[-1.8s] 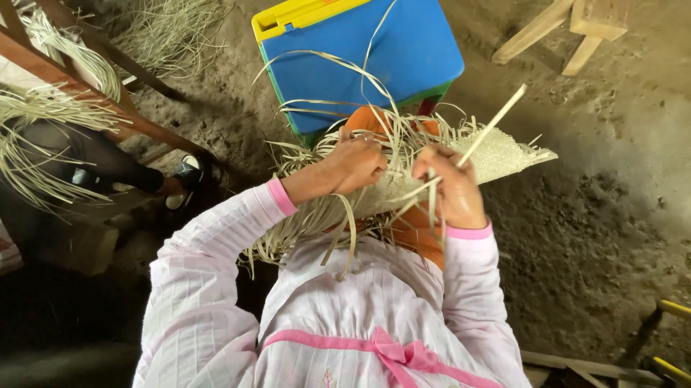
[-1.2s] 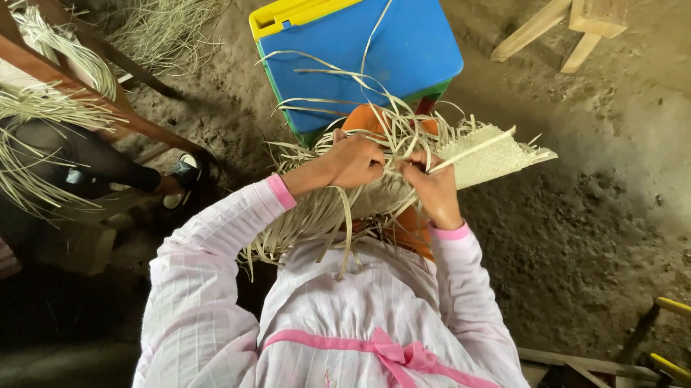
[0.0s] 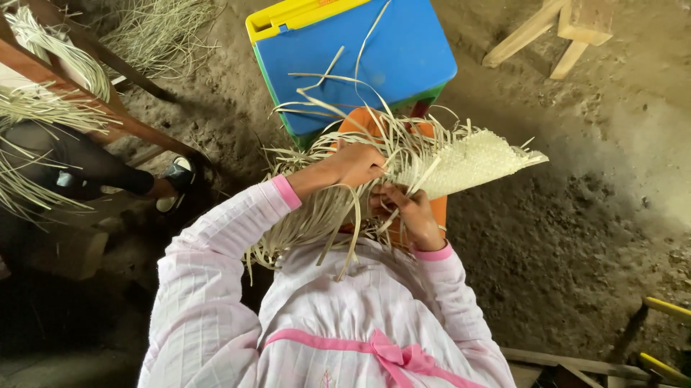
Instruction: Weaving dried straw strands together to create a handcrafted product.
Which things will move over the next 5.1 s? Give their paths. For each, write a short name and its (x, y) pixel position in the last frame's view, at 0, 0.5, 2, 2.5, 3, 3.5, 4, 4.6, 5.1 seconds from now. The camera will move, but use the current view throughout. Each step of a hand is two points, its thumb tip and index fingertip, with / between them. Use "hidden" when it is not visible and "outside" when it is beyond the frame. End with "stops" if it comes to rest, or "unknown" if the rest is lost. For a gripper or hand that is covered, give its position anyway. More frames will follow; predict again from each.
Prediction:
left hand: (380, 170)/(365, 175) (375, 172)/(365, 176) (386, 172)/(375, 174) (387, 175)/(374, 177) (391, 178)/(377, 180) (383, 181)/(375, 182) (386, 177)/(375, 179) (396, 178)/(385, 179) (397, 177)/(389, 181)
right hand: (377, 184)/(374, 193) (427, 155)/(427, 157) (385, 191)/(384, 193) (386, 192)/(393, 190) (390, 188)/(387, 193) (426, 170)/(430, 170) (401, 173)/(407, 178) (385, 196)/(394, 193) (410, 188)/(411, 185)

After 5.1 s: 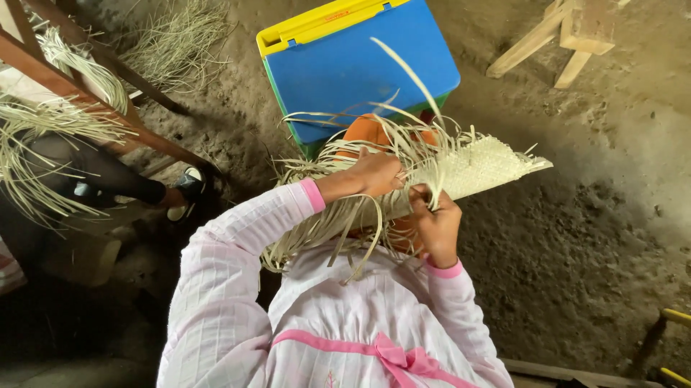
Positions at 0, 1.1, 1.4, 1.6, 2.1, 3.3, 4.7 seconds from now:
left hand: (400, 183)/(393, 188) (406, 183)/(392, 183) (446, 148)/(443, 148) (455, 107)/(457, 107) (409, 90)/(394, 45) (381, 169)/(375, 180) (398, 189)/(390, 185)
right hand: (412, 192)/(413, 190) (440, 179)/(443, 176) (449, 194)/(456, 196) (476, 220)/(489, 217) (469, 264)/(519, 281) (407, 187)/(400, 186) (391, 230)/(402, 229)

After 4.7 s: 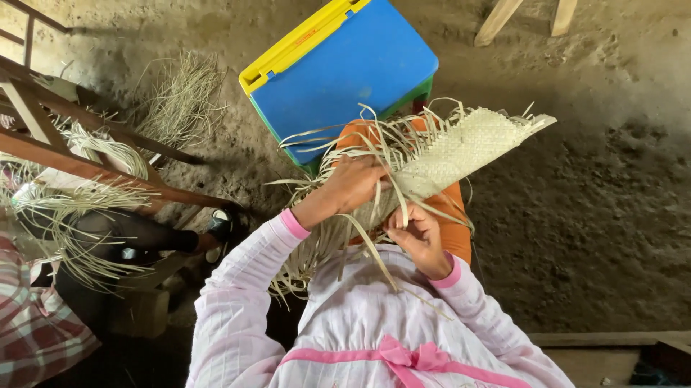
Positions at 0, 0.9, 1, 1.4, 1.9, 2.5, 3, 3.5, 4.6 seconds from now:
left hand: (390, 186)/(383, 183) (378, 176)/(383, 169) (381, 177)/(386, 169) (392, 184)/(391, 178) (389, 180)/(383, 172) (388, 190)/(393, 184) (395, 175)/(394, 165) (407, 149)/(399, 148) (379, 160)/(385, 150)
right hand: (386, 228)/(397, 225) (390, 183)/(391, 174) (392, 188)/(392, 176) (385, 217)/(386, 209) (401, 176)/(396, 173) (385, 219)/(391, 212) (404, 179)/(406, 170) (400, 204)/(407, 195) (494, 249)/(506, 275)

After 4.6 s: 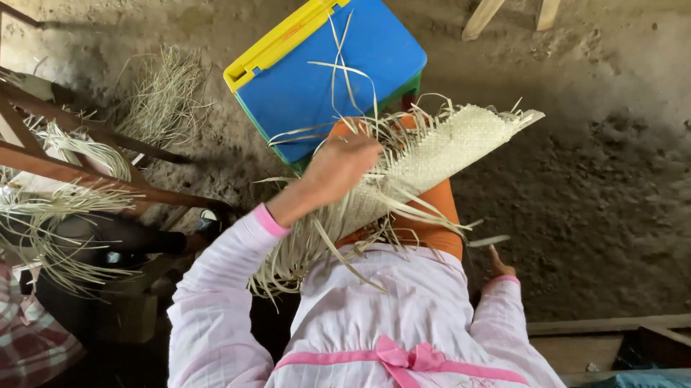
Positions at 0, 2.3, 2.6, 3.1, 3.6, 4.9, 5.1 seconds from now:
partly woven straw mat: (389, 181) (358, 207) (358, 216) (371, 202) (370, 203) (385, 181) (385, 178)
left hand: (370, 159)/(376, 149) (176, 330)/(191, 339) (333, 217)/(337, 213) (345, 213)/(345, 205) (331, 223)/(327, 209) (357, 172)/(352, 180) (354, 171)/(348, 180)
right hand: (484, 245)/(495, 270) (349, 189)/(326, 182) (354, 199)/(328, 182) (363, 196)/(333, 180) (363, 188)/(343, 160) (395, 167)/(391, 162) (379, 190)/(375, 182)

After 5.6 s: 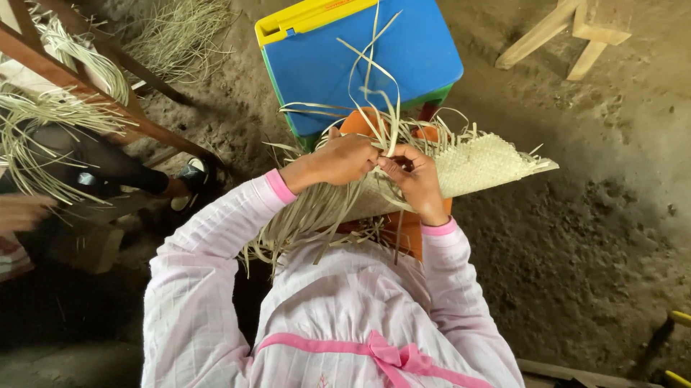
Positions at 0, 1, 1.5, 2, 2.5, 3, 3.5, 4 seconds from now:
left hand: (369, 164)/(360, 171) (371, 164)/(364, 172) (374, 169)/(364, 177) (371, 172)/(364, 181) (375, 170)/(367, 182) (381, 171)/(371, 178) (386, 176)/(373, 181) (382, 172)/(367, 178)
right hand: (376, 163)/(380, 155) (403, 182)/(404, 182) (378, 184)/(376, 191) (433, 158)/(433, 158) (394, 169)/(396, 169) (378, 196)/(381, 190) (390, 194)/(389, 193) (391, 187)/(383, 193)

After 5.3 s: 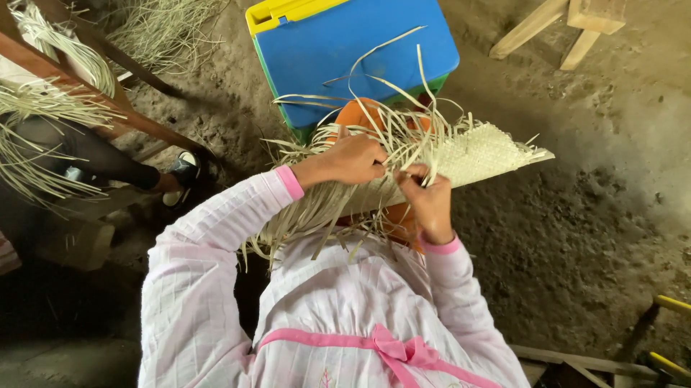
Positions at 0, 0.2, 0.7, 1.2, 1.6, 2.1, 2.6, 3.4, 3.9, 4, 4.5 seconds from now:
left hand: (382, 165)/(366, 174) (387, 164)/(369, 173) (385, 167)/(370, 174) (387, 173)/(370, 180) (387, 172)/(370, 181) (387, 172)/(371, 179) (384, 179)/(372, 181) (387, 173)/(370, 179) (395, 172)/(379, 175) stops
right hand: (389, 171)/(393, 171) (378, 187)/(383, 189) (388, 185)/(388, 190) (382, 191)/(384, 191) (387, 195)/(390, 195) (386, 195)/(385, 199) (410, 172)/(413, 168) (400, 173)/(406, 176) (399, 193)/(411, 188) (405, 182)/(416, 180) (402, 181)/(401, 182)

